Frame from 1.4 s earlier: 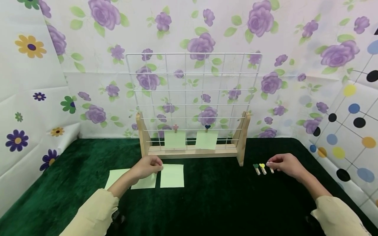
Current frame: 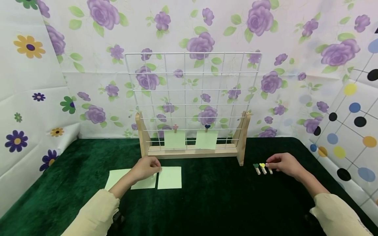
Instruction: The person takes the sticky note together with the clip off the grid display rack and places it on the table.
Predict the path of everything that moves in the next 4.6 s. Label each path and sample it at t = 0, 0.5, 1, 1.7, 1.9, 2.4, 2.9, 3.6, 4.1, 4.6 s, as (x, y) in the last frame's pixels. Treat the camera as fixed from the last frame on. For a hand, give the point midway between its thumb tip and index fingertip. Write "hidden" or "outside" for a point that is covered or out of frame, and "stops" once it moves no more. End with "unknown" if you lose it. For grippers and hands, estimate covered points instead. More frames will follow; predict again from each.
left hand: (159, 167) (157, 165) (156, 160) (161, 142) (162, 139) (163, 135) (164, 134) stops
right hand: (262, 163) (264, 156) (258, 146) (222, 146) (212, 142) (188, 131) (178, 125) (172, 124) stops

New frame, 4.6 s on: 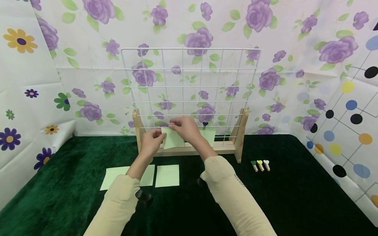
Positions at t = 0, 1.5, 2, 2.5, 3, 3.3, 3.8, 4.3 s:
light green sticky note: (172, 138) (174, 142) (171, 143) (173, 148) (175, 154) (179, 160) (185, 165) (189, 168)
pink heart clip: (171, 126) (172, 125) (175, 127) (186, 136) (198, 143) (207, 145) (226, 152) (244, 156)
left hand: (164, 132) (164, 137) (161, 136) (161, 140) (164, 146) (167, 149) (171, 155) (177, 158)
right hand: (168, 123) (169, 121) (174, 123) (182, 133) (194, 140) (203, 142) (222, 146) (238, 150)

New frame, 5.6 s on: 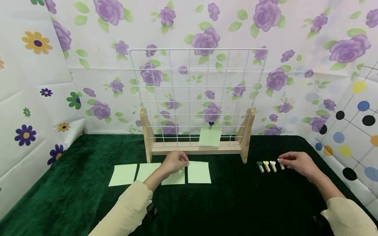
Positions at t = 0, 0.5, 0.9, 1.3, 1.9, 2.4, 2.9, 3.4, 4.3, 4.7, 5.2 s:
left hand: (186, 161) (186, 161) (185, 161) (184, 158) (183, 154) (186, 149) (193, 139) (196, 133) (199, 133) stops
right hand: (273, 158) (273, 160) (272, 160) (273, 159) (273, 149) (257, 148) (236, 139) (220, 127) (207, 121) (204, 122) (204, 124)

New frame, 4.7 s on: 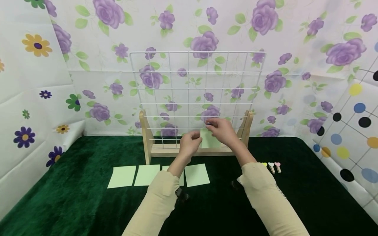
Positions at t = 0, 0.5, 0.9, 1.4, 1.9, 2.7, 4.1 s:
light green sticky note: (209, 139) (210, 139) (210, 140) (209, 140) (211, 144) (209, 151) (214, 165)
blue heart clip: (209, 125) (208, 125) (207, 125) (208, 125) (209, 123) (217, 133) (259, 156)
left hand: (199, 135) (201, 135) (201, 134) (201, 136) (202, 138) (198, 142) (200, 157)
right hand: (203, 124) (203, 125) (203, 125) (204, 123) (205, 122) (212, 130) (253, 151)

